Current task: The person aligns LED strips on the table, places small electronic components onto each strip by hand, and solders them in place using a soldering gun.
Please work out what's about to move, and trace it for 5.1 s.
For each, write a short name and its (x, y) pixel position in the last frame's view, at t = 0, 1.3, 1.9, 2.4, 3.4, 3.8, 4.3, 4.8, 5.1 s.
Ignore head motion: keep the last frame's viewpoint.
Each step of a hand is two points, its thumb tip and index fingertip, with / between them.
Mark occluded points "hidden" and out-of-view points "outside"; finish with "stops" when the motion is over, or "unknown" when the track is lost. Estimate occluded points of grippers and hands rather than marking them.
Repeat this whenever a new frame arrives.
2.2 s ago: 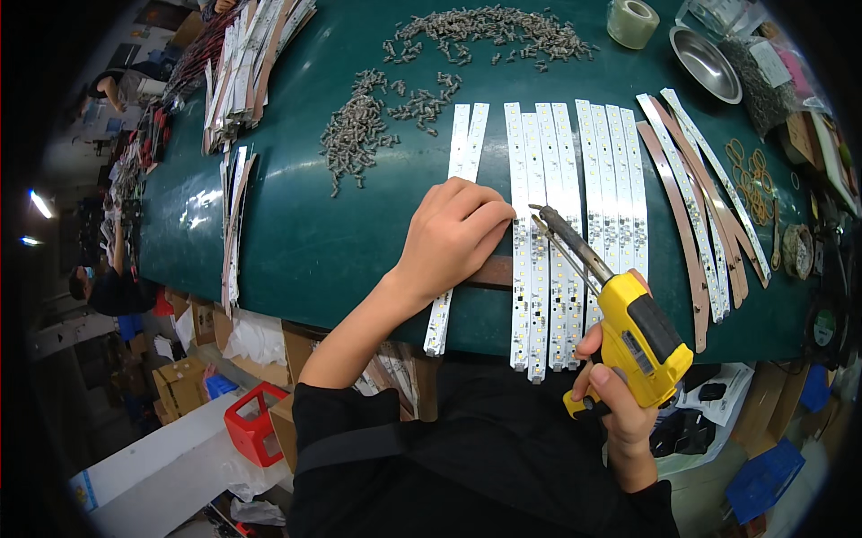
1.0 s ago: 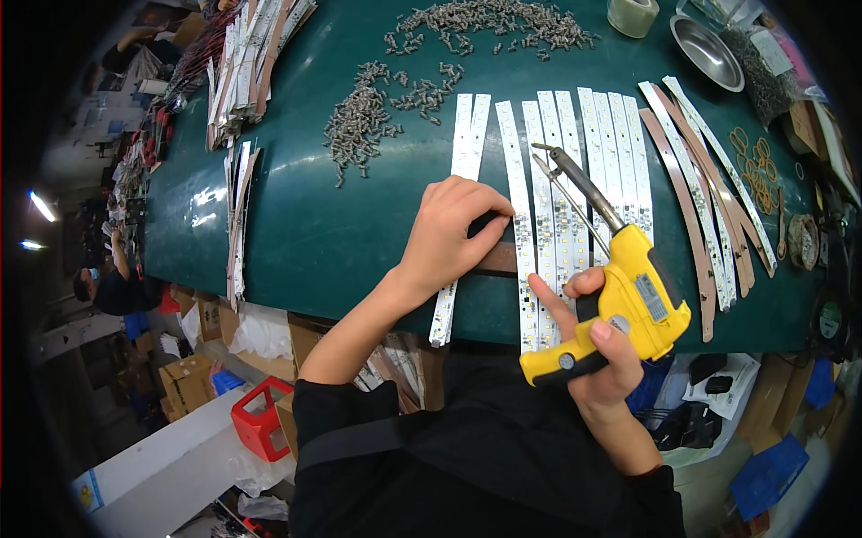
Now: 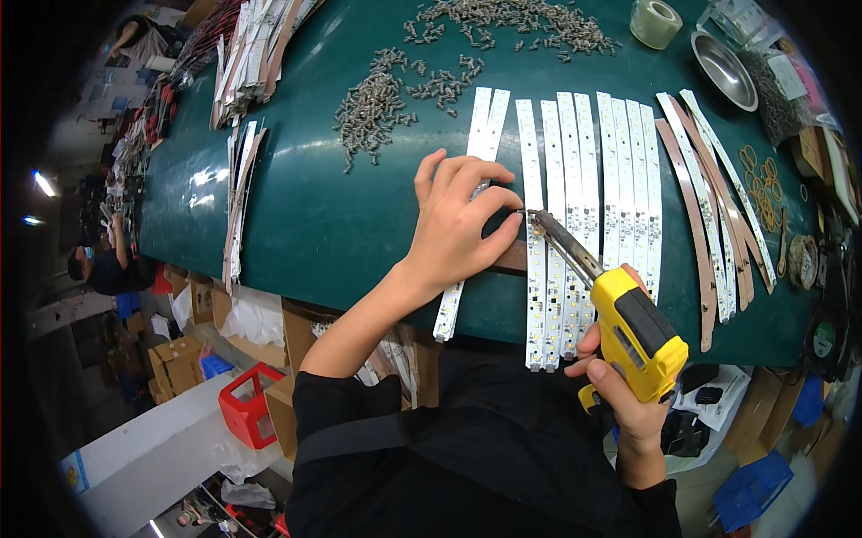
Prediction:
yellow soldering gun: (628, 319) (638, 322) (655, 322) (688, 330) (690, 330) (691, 332) (685, 339) (681, 337) (678, 336)
white LED strip: (535, 230) (535, 230) (535, 230) (493, 217) (481, 208) stops
left hand: (511, 217)/(510, 210) (498, 224)/(502, 210) (503, 235)/(508, 223) (487, 251)/(491, 237) (403, 106)/(401, 98) (436, 111)/(443, 100) (539, 208)/(543, 193) (534, 214)/(541, 208) (533, 217)/(538, 210)
right hand: (590, 362)/(622, 276) (600, 365)/(615, 298) (614, 367)/(644, 284) (655, 369)/(680, 291) (656, 368)/(673, 301) (655, 371)/(680, 298) (653, 377)/(673, 304) unknown

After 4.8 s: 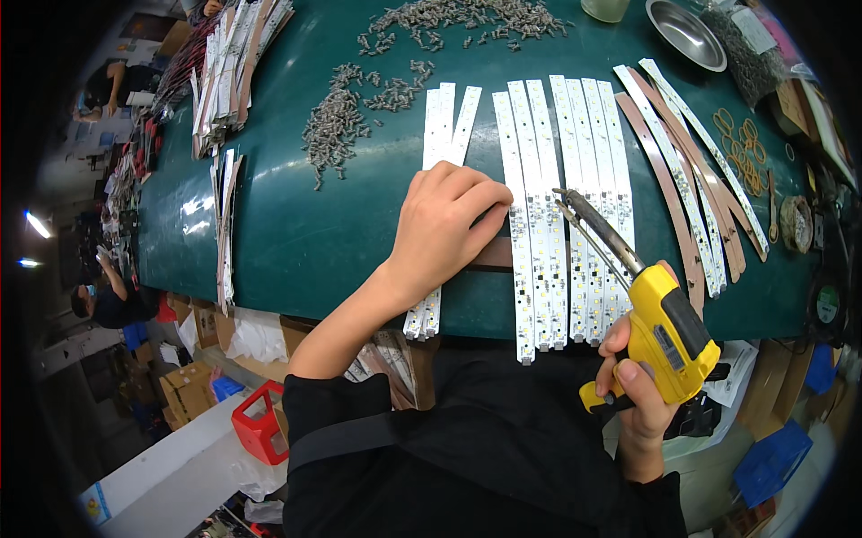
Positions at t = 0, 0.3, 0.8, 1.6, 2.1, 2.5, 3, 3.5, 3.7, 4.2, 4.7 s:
yellow soldering gun: (660, 318) (657, 317) (657, 317) (656, 313) (652, 316) (630, 310) (633, 311) (703, 310) (709, 313) (712, 309) (710, 303)
white LED strip: (426, 206) (426, 206) (426, 206) (426, 206) (426, 206) (426, 206) (426, 206) (426, 206) (426, 206) (426, 206) (397, 172)
white LED strip: (435, 204) (435, 204) (435, 204) (435, 204) (435, 204) (435, 204) (435, 204) (435, 204) (435, 204) (435, 204) (408, 171)
white LED strip: (439, 207) (439, 207) (439, 207) (439, 207) (439, 207) (439, 207) (439, 207) (439, 207) (439, 207) (439, 207) (423, 176)
white LED strip: (519, 223) (519, 223) (519, 223) (526, 224) (526, 224) (526, 224) (526, 224) (527, 224) (500, 208) (450, 196) (422, 167)
left hand: (496, 207)/(502, 200) (496, 211)/(500, 203) (498, 208)/(501, 203) (503, 215)/(513, 201) (502, 214)/(511, 205) (500, 216)/(506, 199) (502, 216)/(506, 198) (528, 304)/(508, 303) (481, 276)/(473, 276) (439, 284)/(405, 241) (376, 270)/(357, 232)

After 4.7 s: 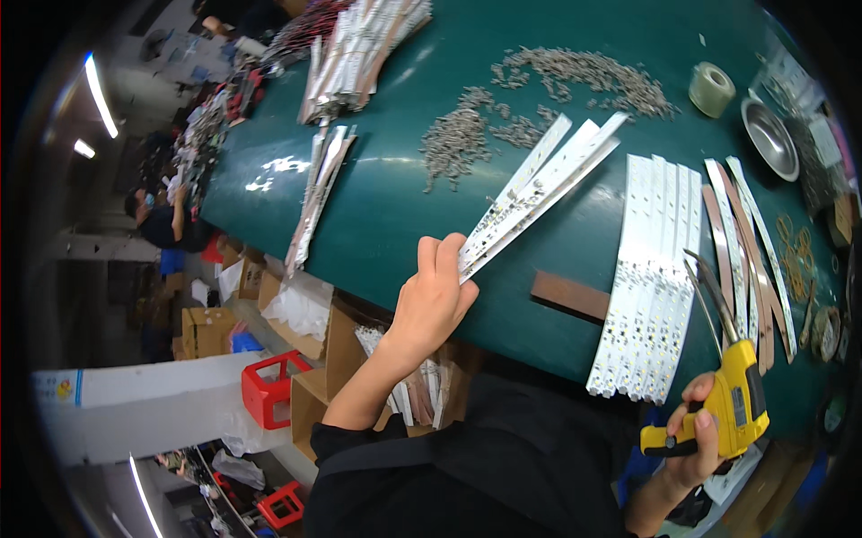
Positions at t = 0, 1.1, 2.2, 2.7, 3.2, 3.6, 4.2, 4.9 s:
yellow soldering gun: (737, 383) (739, 376) (750, 393) (741, 396) (741, 401) (721, 398) (718, 392) (715, 391)
white LED strip: (509, 202) (314, 187) hidden hidden hidden hidden hidden hidden
white LED strip: (520, 204) (322, 184) hidden hidden hidden hidden hidden hidden
white LED strip: (532, 213) (328, 186) hidden hidden hidden hidden hidden hidden
white LED strip: (529, 204) (332, 182) hidden hidden hidden hidden hidden hidden
left hand: (462, 282)/(455, 243) (347, 195)/(344, 190) (434, 59)/(429, 56) (500, 122)/(499, 113) (499, 155)/(500, 148) (598, 258)/(600, 248) (609, 255)/(615, 246) (605, 256)/(613, 248)
right hand: (703, 413)/(722, 366) (705, 406)/(730, 357) (720, 420)/(733, 377) (709, 425)/(728, 375) (709, 432)/(724, 382) (689, 430)/(701, 379) (686, 422)/(691, 381) (684, 422)/(692, 374)

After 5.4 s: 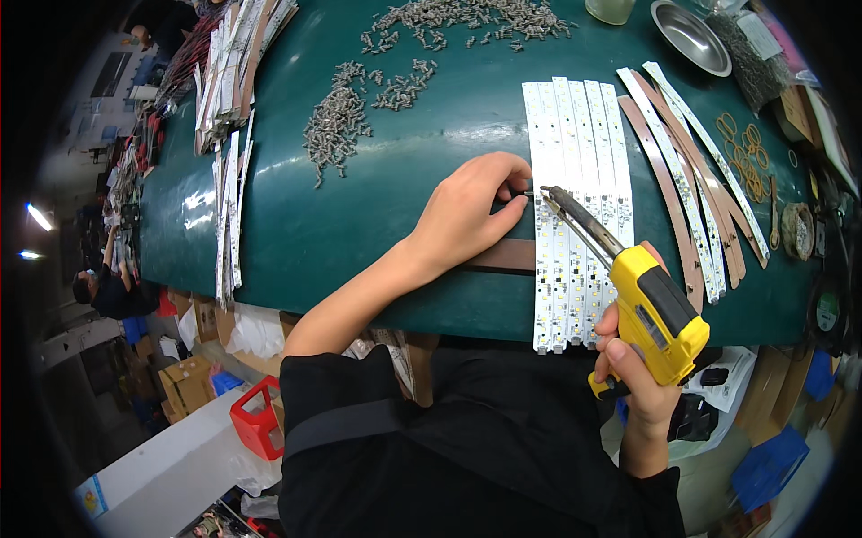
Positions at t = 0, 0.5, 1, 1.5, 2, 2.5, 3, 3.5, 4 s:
yellow soldering gun: (646, 301) (641, 297) (694, 315) (702, 315) (698, 315) (699, 306) (703, 282) (700, 286) (692, 280)
white LED strip: (543, 215) (543, 215) (543, 215) (543, 215) (543, 215) (543, 215) (476, 188) (433, 180) (426, 176)
small gray electronic component: (528, 194) (528, 193) (505, 187) (481, 181) (481, 181) hidden hidden hidden hidden
left hand: (521, 201)/(524, 177) (523, 200)/(527, 175) (526, 217)/(533, 186) (466, 239)/(477, 200) (433, 227)/(440, 218) (516, 235)/(524, 227) (487, 240)/(492, 232) (424, 226)/(431, 222) (491, 214)/(493, 207)
right hand: (611, 342)/(639, 258) (607, 339)/(639, 253) (661, 356)/(679, 282) (668, 356)/(686, 285) (665, 358)/(678, 287) (669, 349)/(675, 290) (667, 331)/(679, 279) (664, 336)/(679, 287) (662, 334)/(675, 286)

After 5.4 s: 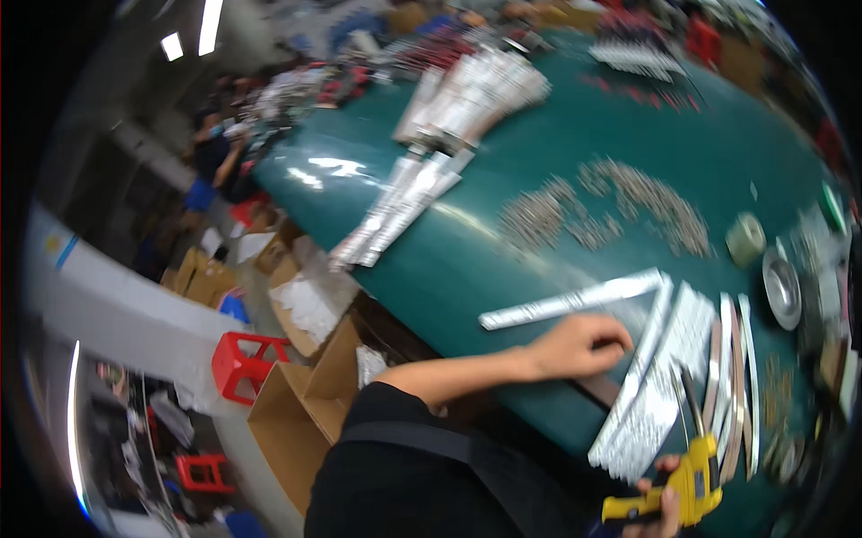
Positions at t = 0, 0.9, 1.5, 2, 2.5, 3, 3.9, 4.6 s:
yellow soldering gun: (698, 468) (676, 470) hidden hidden (697, 464) (669, 471) (669, 458) (670, 459)
left hand: (619, 355)/(626, 346) (626, 354)/(632, 346) (637, 337)/(640, 332) (640, 327)/(642, 322) (630, 344)/(634, 336) (627, 351)/(634, 345) (626, 352)/(634, 347) (629, 356)/(635, 352)
right hand: (669, 485)/(690, 451) (642, 491)/(664, 457) (695, 458)/(709, 425) (701, 452)/(710, 415) (670, 478)/(683, 449) (643, 485)/(676, 446) (641, 469)/(676, 431) (641, 470)/(680, 433)

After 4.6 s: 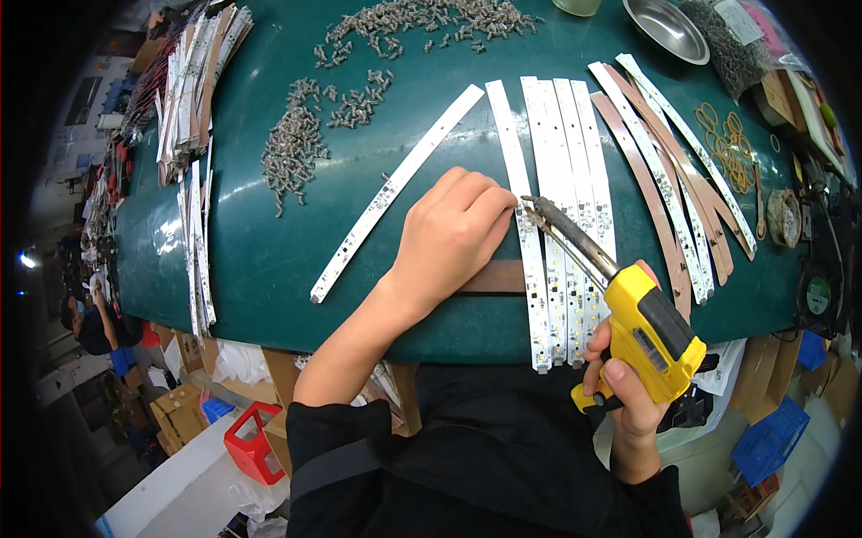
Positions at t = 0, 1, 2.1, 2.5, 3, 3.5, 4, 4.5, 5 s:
yellow soldering gun: (642, 320) (631, 317) (625, 311) (639, 310) (691, 328) (724, 321) (736, 331) (747, 343) (740, 334)
white LED strip: (389, 190) (389, 190) (389, 190) (389, 190) (389, 190) (385, 198) (462, 206) (492, 224) (476, 214)
white LED strip: (527, 222) (527, 222) (527, 222) (527, 222) (527, 222) (527, 222) (527, 222) (527, 222) (499, 224)
left hand: (502, 210)/(506, 202) (498, 210)/(496, 198) (494, 210)/(494, 200) (495, 211)/(494, 199) (495, 211)/(494, 195) (359, 237)/(338, 227) (454, 250)/(453, 240) (505, 289)/(488, 269) (484, 310)/(476, 272)
right hand: (608, 362)/(637, 270) (599, 362)/(623, 271) (591, 361)/(616, 272) (603, 361)/(630, 268) (660, 373)/(672, 302) (697, 359)/(697, 299) (708, 369)/(715, 304) (719, 382)/(729, 316) (714, 366)/(728, 311)

